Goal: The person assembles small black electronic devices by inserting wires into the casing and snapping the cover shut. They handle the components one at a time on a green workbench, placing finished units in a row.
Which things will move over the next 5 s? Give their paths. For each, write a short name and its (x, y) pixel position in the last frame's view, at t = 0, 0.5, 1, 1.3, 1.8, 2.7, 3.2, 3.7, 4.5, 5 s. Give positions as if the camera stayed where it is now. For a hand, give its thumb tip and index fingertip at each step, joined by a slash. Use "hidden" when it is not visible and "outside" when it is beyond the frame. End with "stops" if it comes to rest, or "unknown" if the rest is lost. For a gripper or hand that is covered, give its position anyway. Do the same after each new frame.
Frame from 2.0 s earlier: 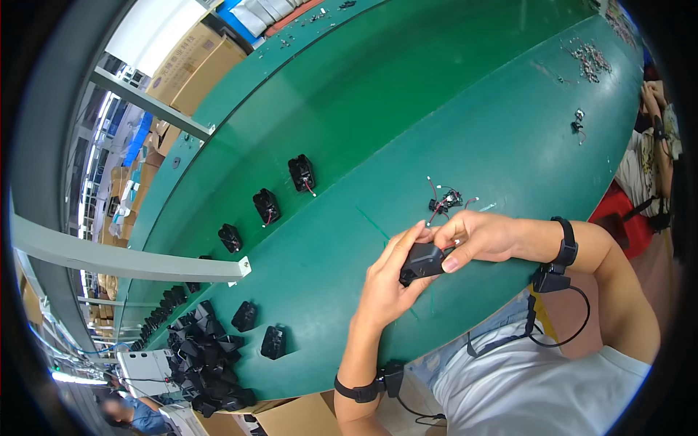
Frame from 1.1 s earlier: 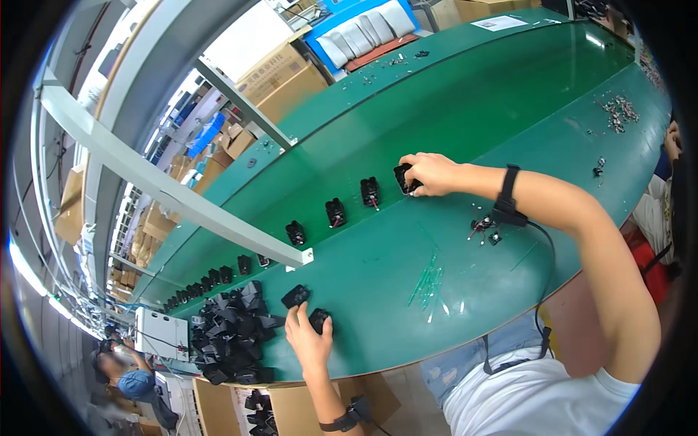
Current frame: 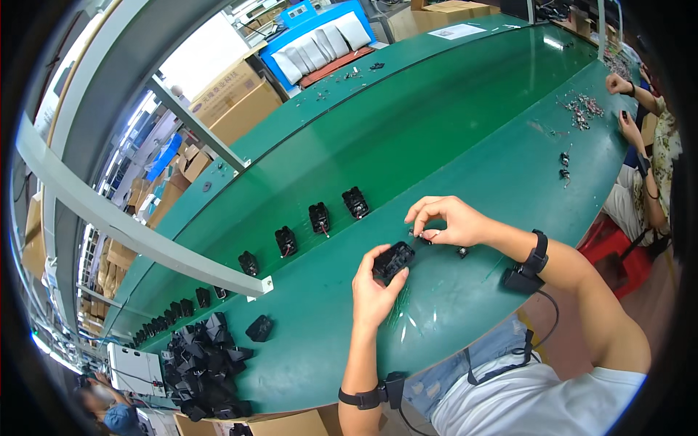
black plastic casing: (393, 263) (415, 258) (419, 246) (422, 245) (415, 245) (415, 259) (371, 255) (366, 193) stops
black plastic casing: (260, 328) (260, 328) (260, 328) (260, 328) (260, 328) (260, 328) (260, 328) (276, 312) (343, 278) (360, 271)
small wired circuit board: (423, 237) (432, 249) (431, 265) (433, 269) hidden hidden hidden hidden hidden hidden
small wired circuit board: hidden hidden hidden hidden hidden hidden hidden (438, 246) (426, 255) (418, 254)
left hand: (405, 270)/(388, 248) (429, 279)/(411, 251) (425, 285)/(411, 249) (420, 274)/(412, 247) (415, 259)/(413, 261) (418, 261)/(397, 289) (314, 270)/(298, 274) (293, 306)/(276, 305) (363, 279)/(337, 261) (379, 279)/(336, 251)
right hand: (426, 238)/(419, 235) (432, 249)/(429, 244) (437, 265)/(434, 260) (436, 272)/(434, 266) (441, 281)/(432, 269) (449, 265)/(431, 271) (427, 257)/(417, 242) (381, 209)/(374, 194) (429, 249)/(417, 249) (428, 247)/(421, 246)

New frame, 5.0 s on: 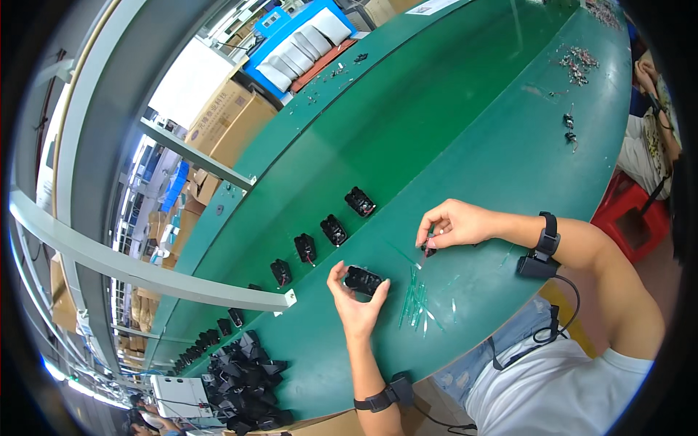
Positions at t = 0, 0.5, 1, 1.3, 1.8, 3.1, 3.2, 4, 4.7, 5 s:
black plastic casing: (363, 281) (400, 261) (400, 259) (402, 257) (404, 257) (420, 260) (421, 260) (421, 259) (420, 258) (404, 249)
small wired circuit board: (425, 249) (436, 234) (446, 234) (441, 228) (439, 234) (436, 272) (436, 272) hidden hidden hidden
left hand: (387, 283)/(341, 262) (429, 267)/(388, 236) (424, 261)/(387, 237) (426, 260)/(388, 236) (428, 259)/(390, 236) (458, 273)/(408, 231) (460, 275)/(408, 232) (463, 275)/(412, 244) (456, 259)/(410, 248) (418, 290)/(368, 262)
right hand: (429, 245)/(423, 245) (436, 242)/(427, 235) (437, 228)/(434, 229) (433, 231)/(430, 227) (437, 232)/(436, 228) (435, 267)/(435, 262) (435, 269)/(435, 263) (439, 264)/(433, 262) (449, 259)/(439, 260) (436, 252)/(427, 240)

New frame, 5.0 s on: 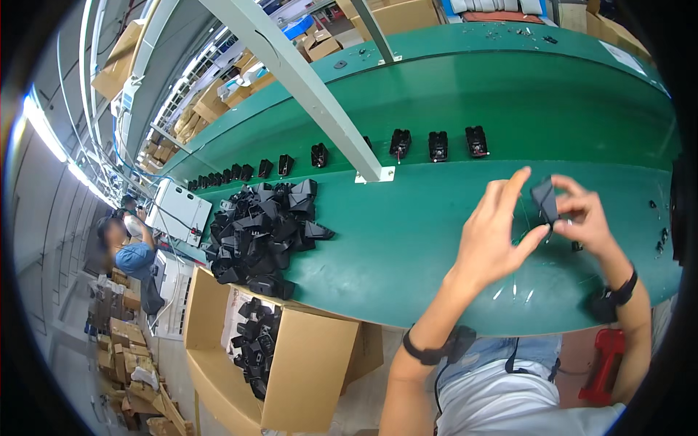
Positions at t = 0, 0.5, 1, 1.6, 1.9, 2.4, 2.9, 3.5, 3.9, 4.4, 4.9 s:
black plastic casing: (544, 202) (533, 136) (513, 134) stops
black plastic casing: hidden hidden hidden hidden hidden hidden hidden (404, 244) (421, 241) (529, 212) (534, 231)
bunch of black casings: hidden hidden hidden (273, 244) (276, 244) (312, 241) (404, 229) (439, 229) stops
small wired circuit board: hidden hidden hidden hidden hidden hidden hidden hidden (537, 220) (560, 205) (554, 216)
left hand: (549, 242)/(526, 185) outside (295, 280)/(247, 251) (307, 290)/(256, 257) (302, 279)/(260, 238) (339, 270)/(294, 236) (420, 258)/(376, 215) (418, 243)/(385, 216) (432, 244)/(423, 216) (534, 233)/(540, 203) (542, 247)/(546, 212)
right hand: (558, 226)/(554, 211) (533, 155)/(536, 145) (425, 217)/(410, 181) (308, 251)/(268, 220) (311, 248)/(270, 226) (346, 251)/(304, 225) (434, 238)/(400, 198) (527, 217)/(519, 185) (542, 233)/(531, 214) (558, 194)/(552, 197) (551, 221)/(548, 212)

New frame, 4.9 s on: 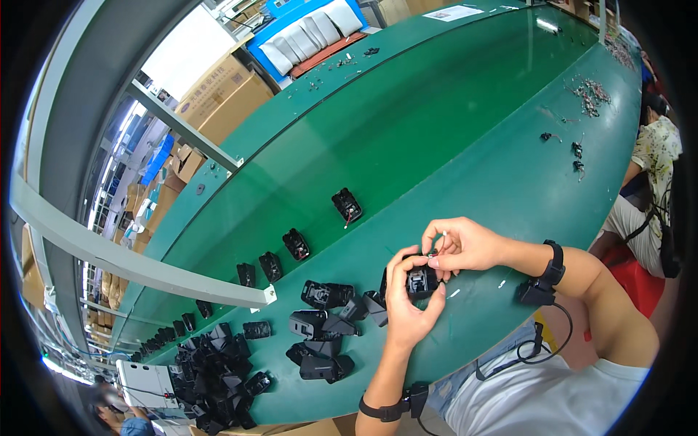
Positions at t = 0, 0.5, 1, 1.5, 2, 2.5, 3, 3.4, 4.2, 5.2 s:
black plastic casing: (420, 281) (417, 278) (423, 269) (422, 269) (428, 266) (416, 274) (405, 281) (377, 272) (358, 203) (358, 203)
black plastic casing: (387, 287) (387, 287) (387, 287) (387, 287) (387, 287) (387, 287) (387, 287) (387, 287) (403, 270) (430, 283)
small wired circuit board: (434, 254) (429, 238) (432, 273) (434, 273) (433, 280) hidden hidden hidden hidden hidden
left hand: (438, 287)/(421, 258) (429, 294)/(414, 252) (422, 293)/(408, 253) (405, 287)/(410, 256) (407, 283)/(412, 254) (405, 286)/(406, 275) (411, 270)/(418, 289) (382, 268)/(371, 283) (407, 283)/(390, 271) (445, 284)/(432, 253)
right hand: (432, 262)/(426, 253) (435, 239)/(433, 233) (438, 277)/(434, 271) (444, 272)/(443, 265) (438, 279)/(441, 272) (443, 302)/(429, 288) (444, 278)/(437, 280) (416, 279)/(405, 260) (443, 244)/(430, 223) (445, 261)/(441, 255)

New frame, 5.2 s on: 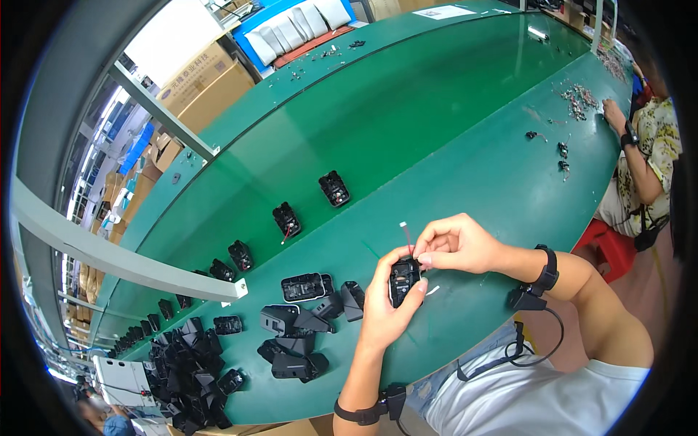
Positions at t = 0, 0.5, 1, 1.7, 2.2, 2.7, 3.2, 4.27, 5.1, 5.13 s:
black plastic casing: (405, 281) (393, 279) (393, 279) (409, 291) (409, 273) (413, 275) (415, 275) (409, 284) (346, 208) (342, 195)
small wired circuit board: (414, 254) (413, 263) (408, 267) (424, 290) (429, 283) (419, 287) (424, 292) hidden hidden hidden
left hand: (421, 283)/(407, 250) (411, 276)/(394, 249) (401, 277)/(394, 250) (393, 287)/(415, 268) (395, 287)/(399, 257) (396, 282)/(402, 254) (397, 289)/(405, 255) (391, 267)/(395, 289) (361, 271)/(344, 275) (363, 273)/(340, 273)
right hand: (421, 258)/(417, 252) (421, 270)/(421, 257) (422, 272)/(417, 268) (432, 287)/(432, 280) (433, 282)/(435, 276) (426, 290)/(424, 283) (429, 288)/(429, 284) (433, 289)/(427, 286) (373, 229)/(370, 215) (362, 213)/(359, 198)

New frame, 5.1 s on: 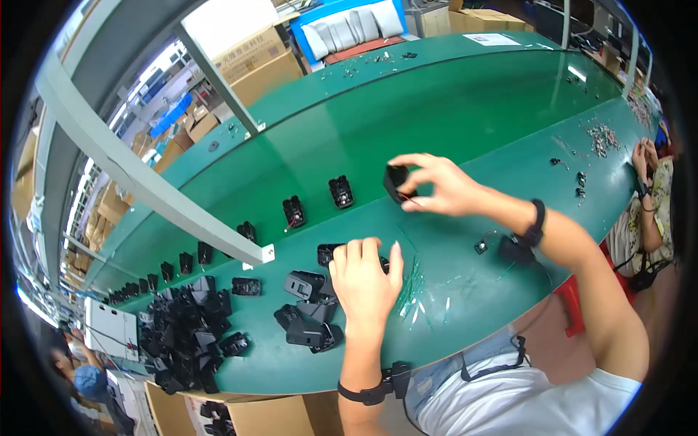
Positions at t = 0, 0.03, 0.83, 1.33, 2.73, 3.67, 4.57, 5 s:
black plastic casing: (398, 183) (394, 174) (367, 176) stops
black plastic casing: (383, 265) (383, 265) (417, 260) (429, 263) (432, 272) (441, 274) (449, 277) (424, 211)
black plastic casing: (328, 254) (328, 254) (328, 254) (328, 254) (328, 254) (328, 254) (328, 254) (347, 257)
small wired circuit board: (481, 246) (481, 246) (479, 248) (446, 239) (450, 257) hidden hidden hidden
left hand: (394, 248)/(378, 250) (394, 252)/(374, 248) (420, 252)/(409, 243) (441, 255)/(437, 239) (447, 287)/(435, 240) (449, 284)/(441, 233) (436, 249)/(431, 237) (366, 252)/(326, 241)
right hand: (410, 214)/(409, 202) (401, 200)/(400, 186) (494, 254)/(477, 242) (448, 243)/(446, 229) (456, 269)/(451, 262) (456, 284)/(455, 277) (461, 289)/(451, 284) (434, 238)/(428, 219)

